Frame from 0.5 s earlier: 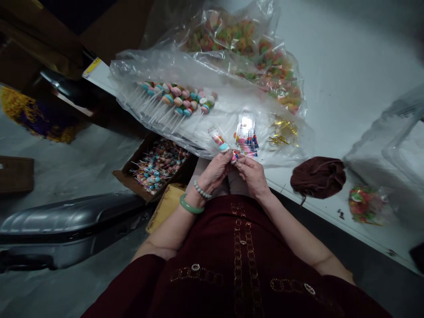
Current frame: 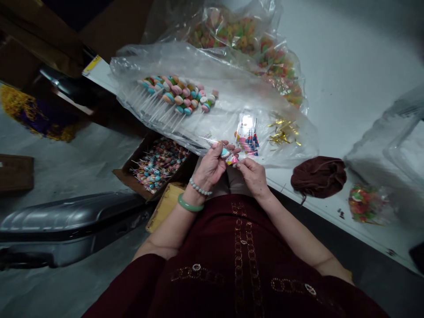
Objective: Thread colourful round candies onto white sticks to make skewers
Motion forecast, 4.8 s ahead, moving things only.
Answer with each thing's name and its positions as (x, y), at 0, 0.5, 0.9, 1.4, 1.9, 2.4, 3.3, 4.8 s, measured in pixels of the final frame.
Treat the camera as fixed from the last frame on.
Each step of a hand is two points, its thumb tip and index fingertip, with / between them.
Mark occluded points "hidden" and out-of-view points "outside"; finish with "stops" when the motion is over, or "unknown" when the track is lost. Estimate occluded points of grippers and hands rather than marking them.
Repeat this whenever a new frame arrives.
pastel candy skewer: (225, 153) (223, 153) (227, 154) (233, 146) (230, 155) (225, 149) (220, 146) (228, 149)
clear printed candy wrapper: (223, 151) (222, 152) (225, 153) (232, 146) (228, 155) (224, 148) (219, 145) (227, 148)
left hand: (225, 140)/(228, 144) (220, 142)/(225, 147) (226, 142)/(229, 150) (239, 158)/(237, 161) (239, 164)/(236, 170) (238, 162)/(235, 167) (228, 143)/(227, 143) (234, 162)/(232, 165)
right hand: (237, 164)/(238, 172) (236, 167)/(237, 170) (240, 160)/(242, 169) (245, 159)/(244, 166) (243, 157)/(245, 166) (240, 159)/(244, 170) (234, 168)/(232, 170) (237, 167)/(236, 171)

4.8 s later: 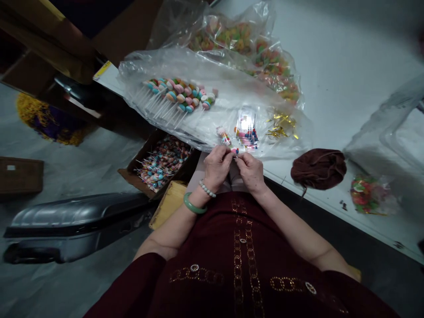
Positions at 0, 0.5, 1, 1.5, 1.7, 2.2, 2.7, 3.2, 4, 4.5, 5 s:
left hand: (233, 154)/(232, 157) (234, 151)/(231, 157) (237, 157)/(231, 158) (235, 154)/(232, 157) (234, 155)/(232, 159) (236, 156)/(232, 160) (229, 155)/(229, 160) (228, 159)/(231, 158) (232, 139)/(238, 145) (238, 152)/(233, 160) (240, 155)/(237, 157)

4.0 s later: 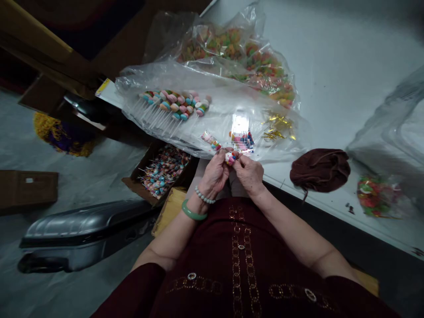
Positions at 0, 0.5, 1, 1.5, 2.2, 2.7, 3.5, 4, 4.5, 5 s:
pastel candy skewer: (216, 146) (219, 148) (220, 146) (217, 148) (227, 145) (220, 147) (215, 151) (217, 151) (207, 153) (215, 152)
clear printed candy wrapper: (216, 146) (219, 148) (220, 146) (217, 148) (227, 145) (220, 147) (215, 151) (217, 151) (207, 153) (215, 152)
left hand: (224, 145)/(231, 151) (232, 158)/(228, 165) (233, 161)/(232, 162) (225, 155)/(224, 165) (232, 162)/(230, 169) (229, 159)/(228, 165) (232, 159)/(229, 167) (233, 163)/(231, 166) (225, 159)/(226, 163) (231, 165)/(232, 167)
right hand: (232, 159)/(235, 168) (234, 167)/(234, 175) (235, 165)/(233, 167) (228, 172)/(226, 174) (236, 166)/(233, 170) (234, 167)/(231, 171) (233, 168)/(231, 170) (234, 169)/(229, 166) (227, 164)/(226, 172) (226, 172)/(230, 177)

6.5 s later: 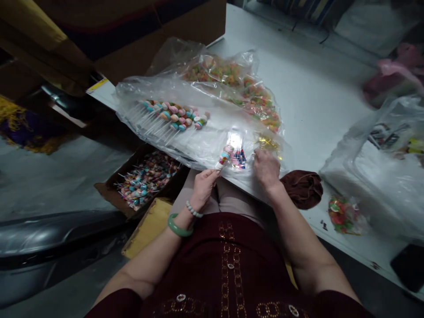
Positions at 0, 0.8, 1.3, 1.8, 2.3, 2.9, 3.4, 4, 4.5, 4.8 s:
pastel candy skewer: (225, 157) (221, 161) (231, 159) (230, 160) (230, 165) (233, 174) (224, 162) (234, 166) (231, 165) (245, 190)
clear printed candy wrapper: (225, 157) (221, 161) (231, 159) (230, 160) (230, 165) (234, 173) (224, 161) (235, 165) (232, 165) (247, 190)
gold twist tie: hidden (262, 149) (239, 161) (229, 173) (236, 174) (226, 190) (232, 177) (226, 178) (222, 176) (226, 190)
left hand: (221, 172)/(219, 180) (220, 173)/(218, 180) (229, 177)/(229, 181) (225, 179)/(225, 183) (225, 184)/(223, 188) (224, 187)/(222, 191) (222, 176)/(220, 181) (232, 181)/(225, 187) (228, 175)/(223, 183) (229, 193)/(224, 201)
right hand: (255, 159)/(250, 159) (262, 150)/(259, 149) (240, 167)/(239, 168) (229, 173)/(230, 174) (243, 175)/(242, 173) (229, 193)/(227, 190) (233, 182)/(231, 183) (230, 180)/(229, 185) (226, 181)/(229, 182) (225, 198)/(223, 188)

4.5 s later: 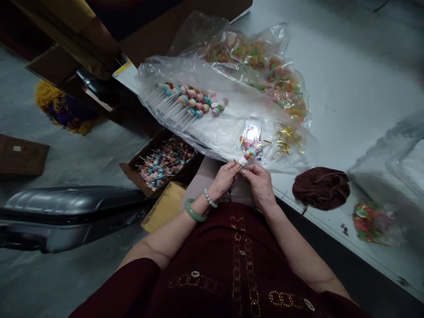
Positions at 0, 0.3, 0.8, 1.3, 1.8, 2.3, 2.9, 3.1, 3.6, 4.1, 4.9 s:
pastel candy skewer: (248, 155) (262, 181) (241, 185) (222, 189) (198, 171) hidden hidden hidden hidden hidden hidden
clear printed candy wrapper: (249, 154) (264, 181) (242, 185) (222, 189) (199, 171) hidden hidden hidden hidden hidden hidden
gold twist tie: (238, 164) (241, 179) (236, 171) (232, 164) hidden hidden hidden hidden hidden hidden hidden
striped candy skewer: (215, 111) (215, 111) (215, 111) (215, 111) (215, 111) (213, 112) (227, 133) (238, 135) (244, 144) (239, 148) (231, 152)
pale pink round candy: hidden hidden hidden hidden hidden hidden hidden hidden hidden (226, 133) (220, 140)
left hand: (245, 164)/(238, 172) (245, 182)/(238, 189) (235, 181)/(230, 182) (230, 166)/(234, 185) (195, 176)/(198, 172) (204, 124)/(206, 125) (229, 156)/(225, 161) (239, 164)/(238, 169) (213, 102)/(218, 104) (227, 129)/(227, 129) (220, 137)/(225, 140)
right hand: (241, 170)/(244, 171) (240, 186)/(237, 177) (237, 179)/(240, 188) (233, 171)/(235, 177) (228, 169)/(223, 170) (226, 155)/(222, 156) (228, 150)/(225, 149) (235, 147)/(235, 155) (248, 153)/(242, 152) (246, 159)/(242, 156) (238, 161)/(235, 160)

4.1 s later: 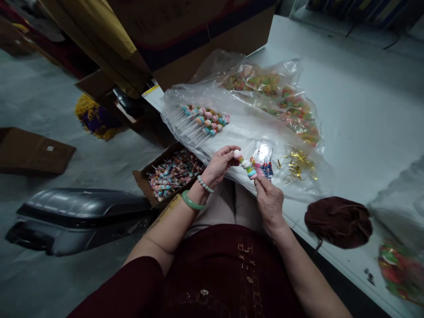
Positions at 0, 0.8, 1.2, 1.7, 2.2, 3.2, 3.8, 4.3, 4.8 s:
striped candy skewer: (249, 170) (240, 173) (242, 173) (240, 179) (239, 176) (349, 200) (354, 200) (354, 199) (281, 174)
pale pink round candy: (237, 155) (231, 161) (234, 163) (236, 170) (233, 165) (347, 187) (360, 183) (361, 182) (281, 155)
clear printed candy wrapper: hidden hidden hidden hidden hidden hidden (265, 159) (256, 156) (263, 184)
left hand: (239, 152)/(239, 151) (231, 157)/(235, 160) (235, 158)/(238, 159) (235, 165)/(240, 162) (237, 156)/(237, 161) (325, 230)/(325, 221) (264, 152)/(254, 148) (252, 144)/(247, 147) (276, 186)/(267, 185)
right hand: (255, 181)/(251, 177) (247, 182)/(244, 180) (248, 182)/(243, 181) (244, 183)/(241, 183) (244, 187)/(238, 187) (345, 208)/(345, 208) (343, 208)/(341, 206) (348, 210)/(345, 207) (271, 182)/(270, 183)

